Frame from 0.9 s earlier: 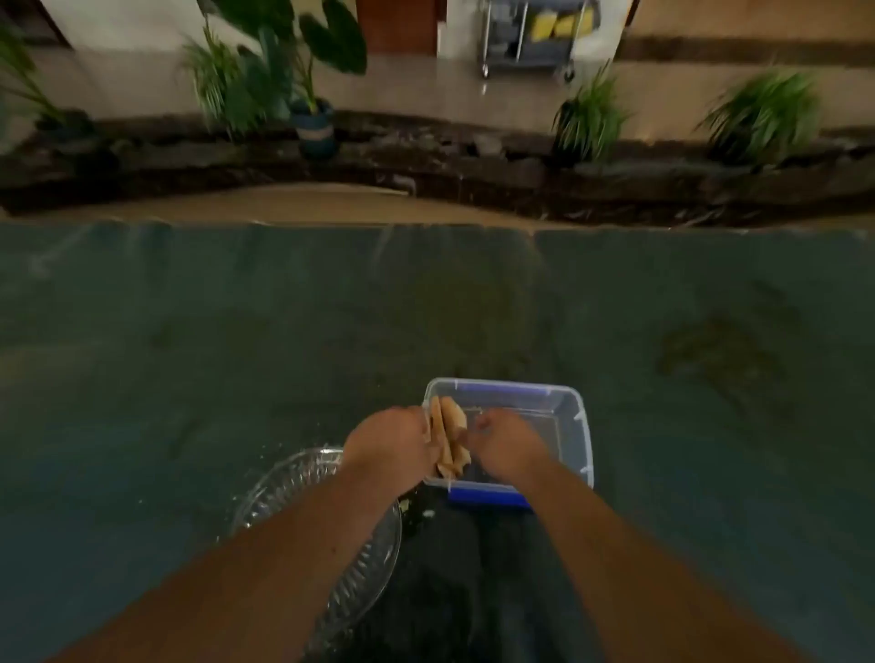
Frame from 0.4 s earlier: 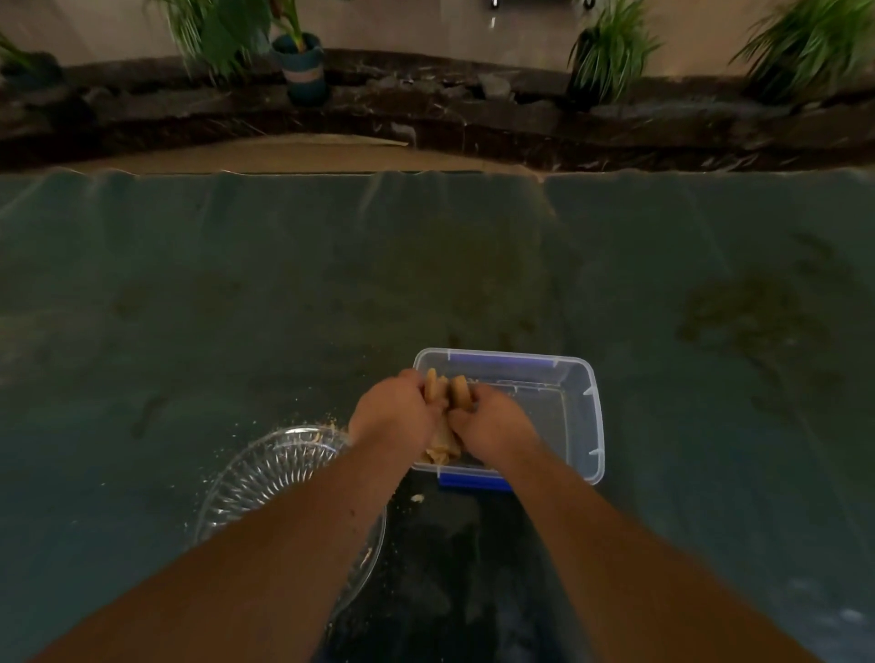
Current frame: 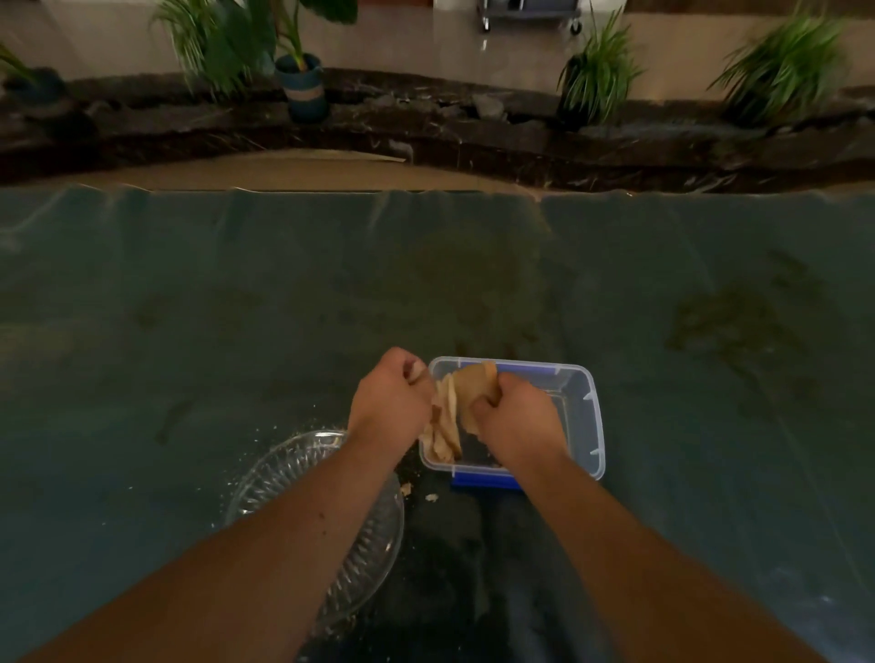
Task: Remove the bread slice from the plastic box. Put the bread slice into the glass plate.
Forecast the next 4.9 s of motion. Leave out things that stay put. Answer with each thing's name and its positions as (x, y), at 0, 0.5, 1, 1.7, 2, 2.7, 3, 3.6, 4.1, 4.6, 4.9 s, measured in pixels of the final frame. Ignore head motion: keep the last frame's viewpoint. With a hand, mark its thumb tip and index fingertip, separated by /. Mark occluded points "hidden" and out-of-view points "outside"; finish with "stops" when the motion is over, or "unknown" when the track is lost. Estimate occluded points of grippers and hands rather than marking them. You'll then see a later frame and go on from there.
square bread slice: (476, 391) (483, 411) (521, 407) (554, 405) (524, 387) (339, 498) (345, 488) (356, 490) stops
bread slice with ragged edge: (448, 416) (448, 416) (487, 420) (497, 439) (470, 382) (293, 490) (282, 482) stops
pale bread slice: (435, 431) (435, 431) (435, 431) (435, 431) (435, 431) (435, 431) (435, 431) (432, 420) (432, 422) (336, 438) (290, 528)
narrow bread slice: hidden (439, 429) (439, 429) (439, 429) (439, 429) (439, 429) (439, 429) (441, 417) (456, 421) (425, 428) (346, 526)
strip of bread crust: (427, 435) (402, 467) stops
left hand: (424, 373)/(423, 375) (412, 415)/(396, 413) (483, 419)/(465, 409) (503, 434)/(491, 415) (472, 374)/(455, 369) (297, 516)/(298, 463) (277, 526)/(300, 497) (430, 390)/(403, 401) (435, 411)/(420, 407) (321, 432)/(316, 410) (266, 525)/(270, 494)
right hand: (479, 391)/(484, 404) (501, 407)/(500, 420) (536, 399)/(537, 415) (558, 395)/(564, 421) (538, 388)/(543, 408) (340, 521)/(353, 483) (347, 521)/(343, 486) (430, 443)/(435, 401) (442, 439)/(446, 424) (432, 429)/(434, 427) (361, 524)/(361, 519)

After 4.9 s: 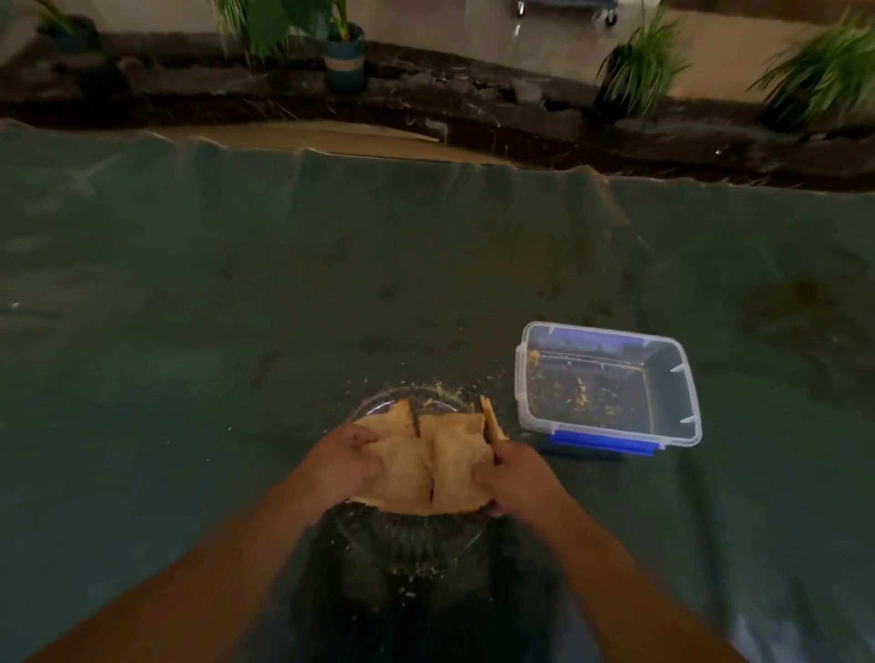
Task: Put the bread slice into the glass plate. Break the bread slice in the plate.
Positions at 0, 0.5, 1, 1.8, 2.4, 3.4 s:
pale bread slice: (396, 474) (393, 497) (386, 517) (387, 522) (394, 505) (394, 506)
narrow bread slice: (459, 473) (446, 494) (452, 515) (453, 531) (448, 503) (444, 504)
left hand: (380, 469)/(376, 442) (398, 479)/(389, 442) (395, 489)/(388, 468) (404, 469)/(395, 437) (405, 515)/(402, 469) (413, 506)/(409, 442)
right hand: (475, 472)/(475, 467) (442, 465)/(451, 433) (435, 473)/(442, 463) (436, 458)/(435, 436) (447, 509)/(448, 477) (421, 499)/(433, 443)

